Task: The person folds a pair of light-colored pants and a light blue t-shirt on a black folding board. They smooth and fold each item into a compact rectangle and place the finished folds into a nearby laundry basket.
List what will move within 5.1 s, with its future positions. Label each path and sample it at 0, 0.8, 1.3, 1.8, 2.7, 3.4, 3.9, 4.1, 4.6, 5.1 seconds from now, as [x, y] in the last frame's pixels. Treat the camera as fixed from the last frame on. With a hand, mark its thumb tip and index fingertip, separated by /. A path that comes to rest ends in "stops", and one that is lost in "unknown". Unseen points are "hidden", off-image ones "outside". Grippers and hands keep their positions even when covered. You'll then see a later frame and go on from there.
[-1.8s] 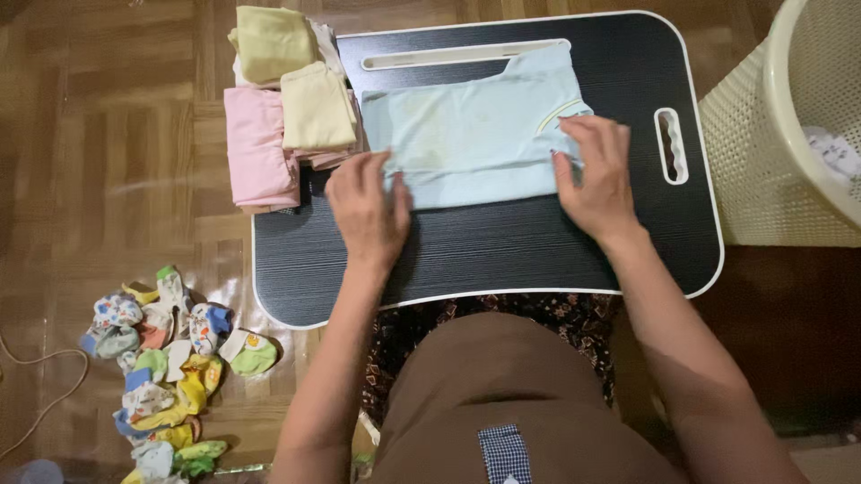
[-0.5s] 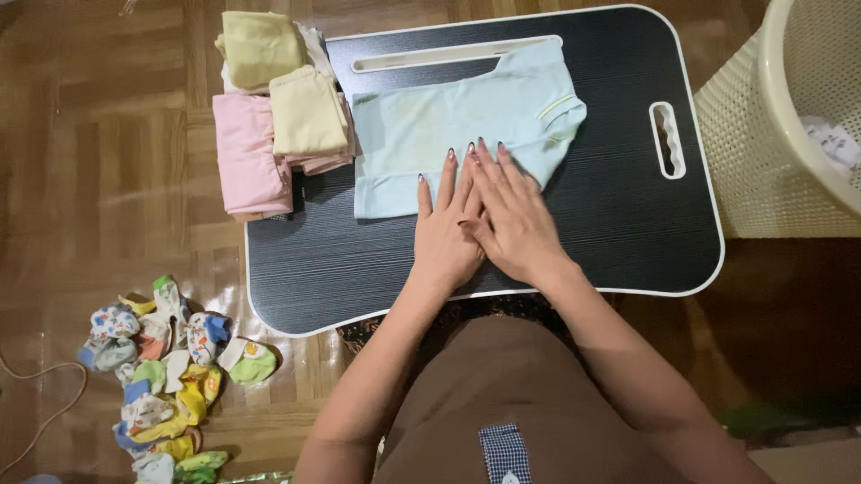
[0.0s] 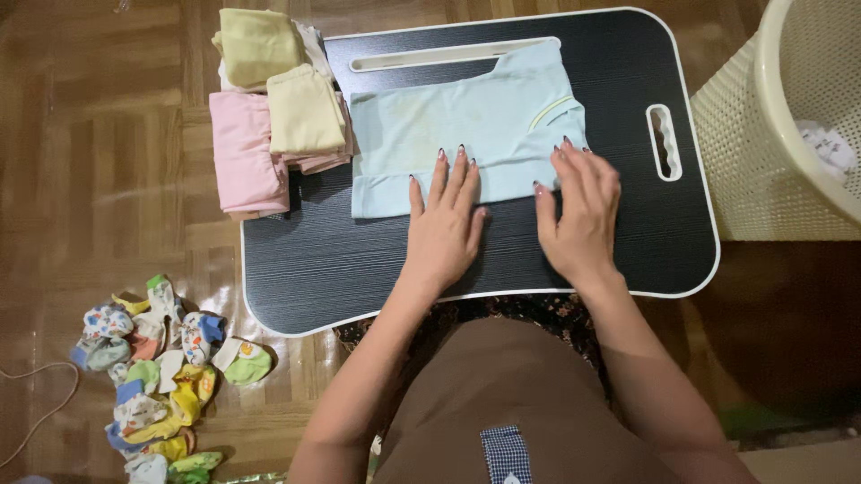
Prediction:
light blue t-shirt: [471, 136] [472, 136] [473, 136] [479, 135] [496, 139] stops
left hand: [480, 209]/[470, 164] [401, 185]/[388, 180] [407, 182]/[392, 162] [467, 203]/[444, 158] [488, 141]/[469, 85] [441, 127]/[404, 91] [432, 117]/[405, 77] [466, 130]/[457, 90] [443, 124]/[414, 86] [429, 116]/[408, 76]
right hand: [542, 192]/[558, 156] [580, 144]/[591, 139] [565, 148]/[585, 115] [493, 192]/[503, 139] [444, 131]/[446, 87] [516, 107]/[541, 64] [522, 103]/[543, 61] [483, 126]/[476, 87] [510, 110]/[524, 69] [546, 95]/[561, 62]

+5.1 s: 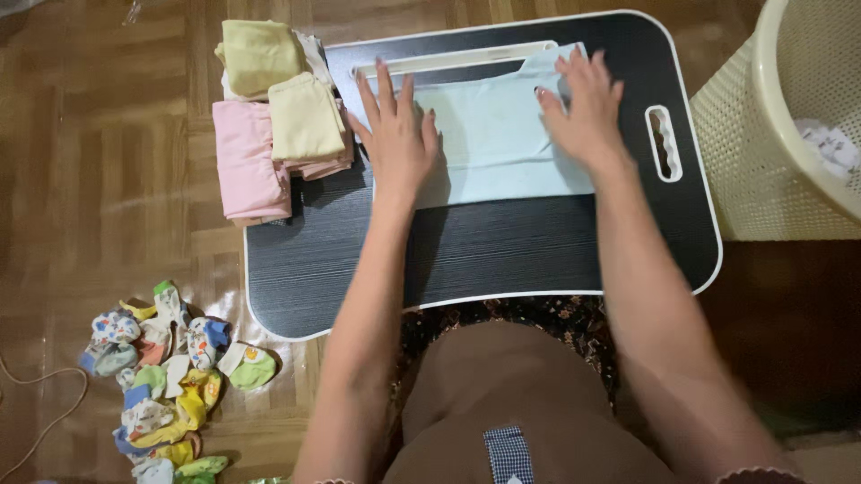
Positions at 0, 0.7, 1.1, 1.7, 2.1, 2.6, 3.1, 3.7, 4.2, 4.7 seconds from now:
light blue t-shirt: [494, 137] [497, 137] [494, 152] stops
left hand: [427, 119]/[406, 80] [392, 107]/[399, 94] [392, 119]/[393, 119] [393, 164]/[400, 156] [416, 161]/[424, 139] [475, 152]/[465, 112] [478, 154]/[461, 110] [479, 154]/[462, 111] [500, 148]/[478, 102] [522, 149]/[513, 109]
right hand: [544, 98]/[559, 65] [574, 79]/[573, 59] [593, 107]/[591, 94] [599, 151]/[581, 141] [561, 141]/[552, 120] [476, 140]/[474, 103] [519, 122]/[537, 88] [517, 128]/[519, 92] [533, 130]/[538, 93] [532, 130]/[537, 92]

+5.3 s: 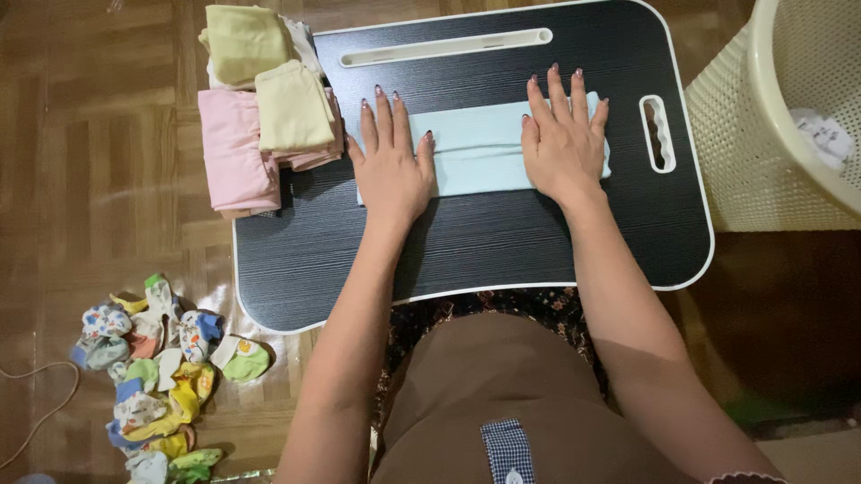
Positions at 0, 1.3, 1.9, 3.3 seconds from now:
left hand: [426, 139]/[393, 100] [421, 139]/[389, 101] [417, 145]/[388, 103] [394, 160]/[384, 148]
right hand: [529, 120]/[533, 84] [485, 142]/[492, 98] [565, 118]/[574, 82] [596, 134]/[598, 131]

